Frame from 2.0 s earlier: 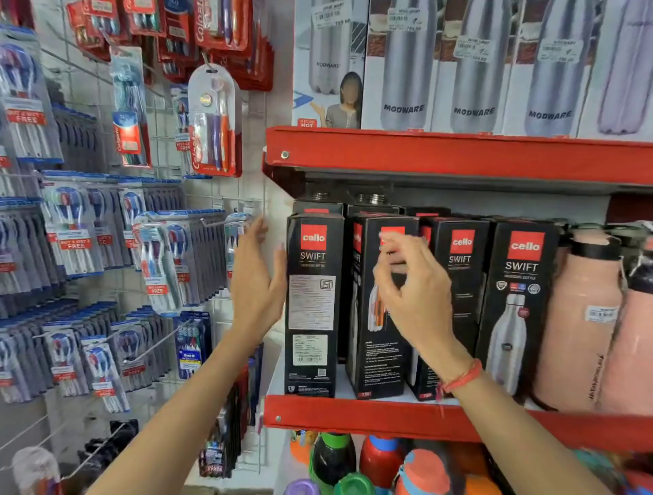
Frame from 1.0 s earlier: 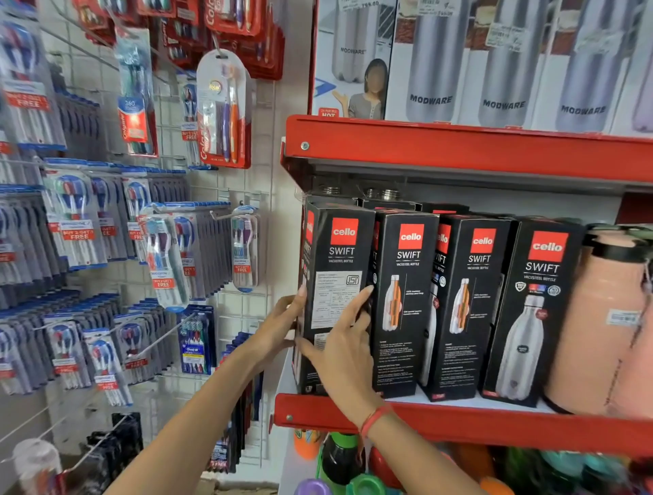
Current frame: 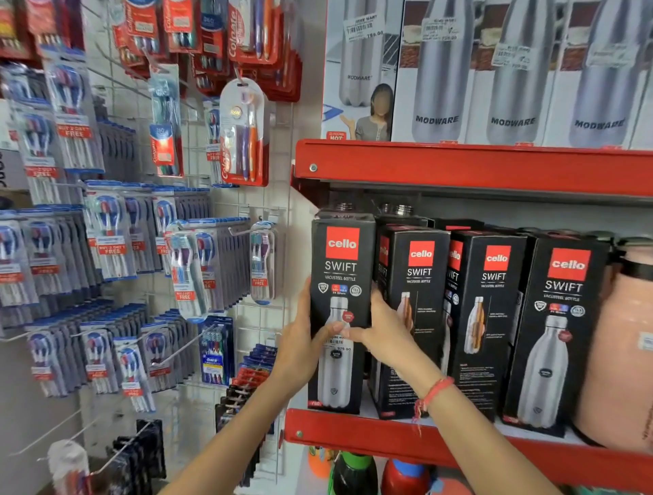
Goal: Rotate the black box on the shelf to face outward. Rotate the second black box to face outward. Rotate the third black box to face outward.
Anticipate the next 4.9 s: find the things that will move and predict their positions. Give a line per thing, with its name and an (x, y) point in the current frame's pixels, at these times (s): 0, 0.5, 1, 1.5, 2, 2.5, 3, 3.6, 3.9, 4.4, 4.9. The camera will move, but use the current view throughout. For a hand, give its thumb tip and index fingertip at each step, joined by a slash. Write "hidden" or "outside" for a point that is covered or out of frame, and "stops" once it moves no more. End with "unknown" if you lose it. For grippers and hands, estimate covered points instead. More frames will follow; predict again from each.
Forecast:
black Cello bottle box: (414, 316) (411, 319) (430, 315) (454, 352) (428, 315) (417, 324) stops
black Cello bottle box: (483, 325) (483, 325) (483, 325) (483, 325) (483, 325) (483, 325) (489, 327) (559, 352) (533, 341) (488, 322) (486, 328)
left hand: (343, 320)/(314, 272) (330, 322)/(302, 283) (373, 310)/(370, 283) (449, 355)/(427, 282) (434, 329)/(393, 259) (413, 330)/(383, 262) (443, 324)/(448, 296) (548, 386)/(523, 316) (552, 364)/(504, 284) (491, 339)/(453, 282) (494, 325)/(460, 274)
right hand: (338, 329)/(358, 281) (387, 307)/(417, 279) (400, 317)/(469, 264) (491, 363)/(525, 261) (441, 303)/(446, 253) (440, 302)/(449, 277) (459, 317)/(535, 274) (608, 374)/outside (562, 336)/(595, 240) (510, 319)/(523, 253) (497, 308)/(525, 254)

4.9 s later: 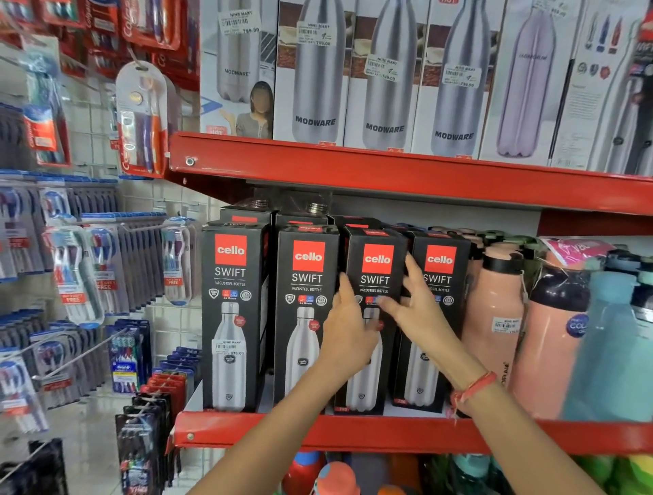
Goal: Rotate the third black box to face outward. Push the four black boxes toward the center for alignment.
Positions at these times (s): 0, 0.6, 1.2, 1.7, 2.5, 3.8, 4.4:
left hand: (373, 315)/(348, 269) (192, 349)/(199, 321) (144, 357)/(201, 337) (194, 366)/(222, 365) (217, 390)/(256, 380) (305, 384)/(325, 379) (363, 370)/(383, 369)
right hand: (378, 300)/(405, 249) (262, 371)/(269, 344) (227, 370)/(255, 343) (327, 374)/(313, 361) (319, 373)/(309, 394) (388, 374)/(381, 402) (442, 380)/(432, 376)

